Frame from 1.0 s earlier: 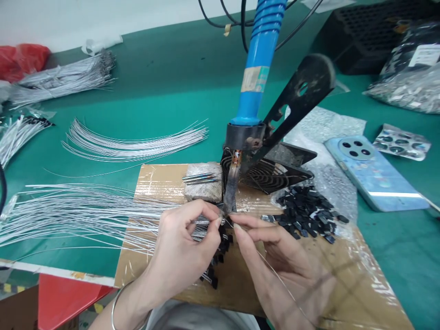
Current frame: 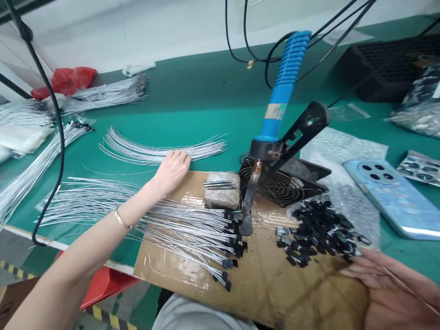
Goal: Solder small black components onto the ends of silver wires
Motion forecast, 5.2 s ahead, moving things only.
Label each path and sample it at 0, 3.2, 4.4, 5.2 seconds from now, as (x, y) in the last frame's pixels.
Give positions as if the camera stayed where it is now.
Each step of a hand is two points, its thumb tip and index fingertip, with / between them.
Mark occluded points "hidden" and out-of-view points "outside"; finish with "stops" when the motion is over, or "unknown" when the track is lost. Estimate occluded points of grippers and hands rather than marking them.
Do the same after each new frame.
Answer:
thin solder wire: (402, 284) (301, 299) (281, 291) (303, 277)
few silver wires: hidden (148, 229) (153, 225) (162, 224)
left hand: (190, 164)/(192, 162) (166, 235)/(161, 241) (185, 242)/(178, 254) (237, 253)/(233, 264)
right hand: (431, 274)/(370, 264) (268, 285)/(255, 294) (237, 272)/(245, 290) (314, 261)/(262, 255)

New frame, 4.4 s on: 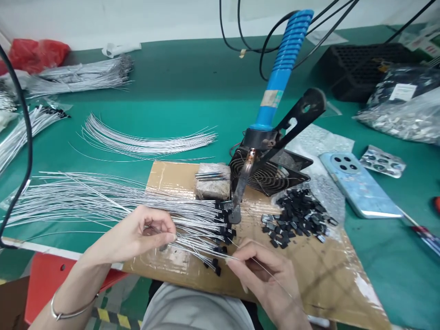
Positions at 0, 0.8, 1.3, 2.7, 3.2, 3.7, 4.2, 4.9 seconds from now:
thin solder wire: (267, 272) (286, 258) (272, 263) (270, 259) stops
few silver wires: (143, 220) (153, 218) stops
left hand: (177, 234)/(170, 246) (227, 241)/(224, 252) (228, 236)/(224, 247) (223, 238)/(223, 251) (224, 237)/(222, 251) (223, 238)/(223, 252) (223, 231)/(222, 244) (224, 235)/(224, 247)
right hand: (228, 259)/(235, 275) (295, 243)/(251, 241) (238, 243)/(230, 238) (238, 240)/(233, 243) (239, 239)/(233, 249) (239, 240)/(234, 248) (242, 236)/(234, 233) (237, 239)/(232, 241)

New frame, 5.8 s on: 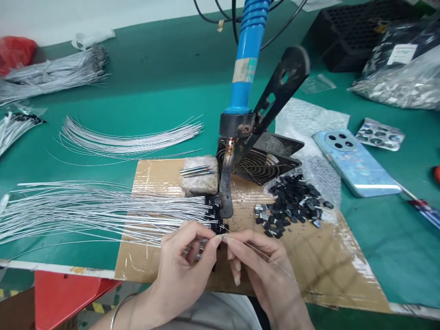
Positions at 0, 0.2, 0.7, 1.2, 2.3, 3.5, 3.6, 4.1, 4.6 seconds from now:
thin solder wire: (264, 256) (264, 254) (263, 258) (294, 263) (278, 260) (265, 253) (261, 246) (264, 257) (267, 250)
few silver wires: (137, 225) (138, 226) (138, 226) (135, 227) (136, 224) (139, 220) (138, 220) (139, 214) (139, 210)
small black component: hidden hidden hidden hidden (235, 232) (224, 230) (225, 228) (221, 213) (221, 203)
left hand: (213, 239)/(215, 251) (213, 239)/(215, 252) (213, 238)/(216, 249) (213, 232)/(214, 239) (212, 229)/(213, 238) (217, 228)/(219, 239) (216, 226)/(218, 235) (214, 215)/(215, 222) (213, 206)/(216, 212)
right hand: (229, 240)/(225, 246) (229, 240)/(226, 249) (231, 241)/(225, 245) (255, 230)/(251, 224) (238, 226)/(234, 225) (249, 233)/(229, 218) (257, 233)/(241, 213) (241, 232)/(245, 244) (240, 223)/(244, 237)

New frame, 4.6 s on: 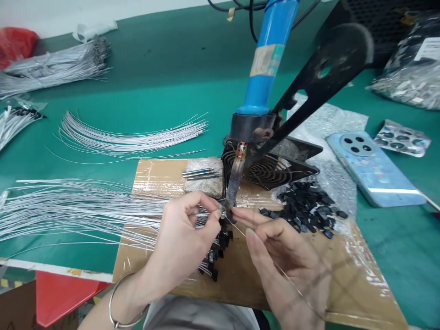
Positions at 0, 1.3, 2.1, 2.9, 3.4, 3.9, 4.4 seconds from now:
right hand: (246, 233)/(251, 249) (247, 228)/(252, 245) (246, 229)/(251, 246) (244, 227)/(249, 243) (242, 229)/(246, 241) (243, 231)/(247, 244) (241, 230)/(244, 242)

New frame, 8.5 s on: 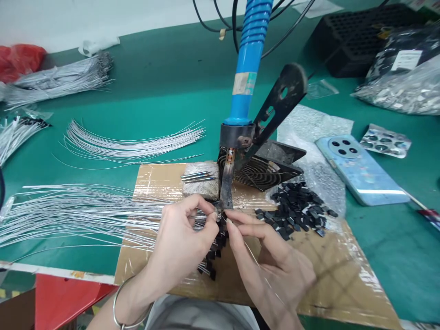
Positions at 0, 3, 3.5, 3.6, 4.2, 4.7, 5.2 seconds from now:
thin solder wire: (259, 268) hidden hidden hidden (265, 279) (264, 284) (258, 287)
few silver wires: hidden hidden (132, 160) (122, 157) (142, 238) (131, 230) (134, 233)
left hand: (212, 216)/(214, 222) (157, 167)/(163, 163) (147, 149)/(153, 147) (137, 148)/(142, 145) (165, 246)/(160, 255) (184, 246)/(179, 258) (212, 273)/(222, 273)

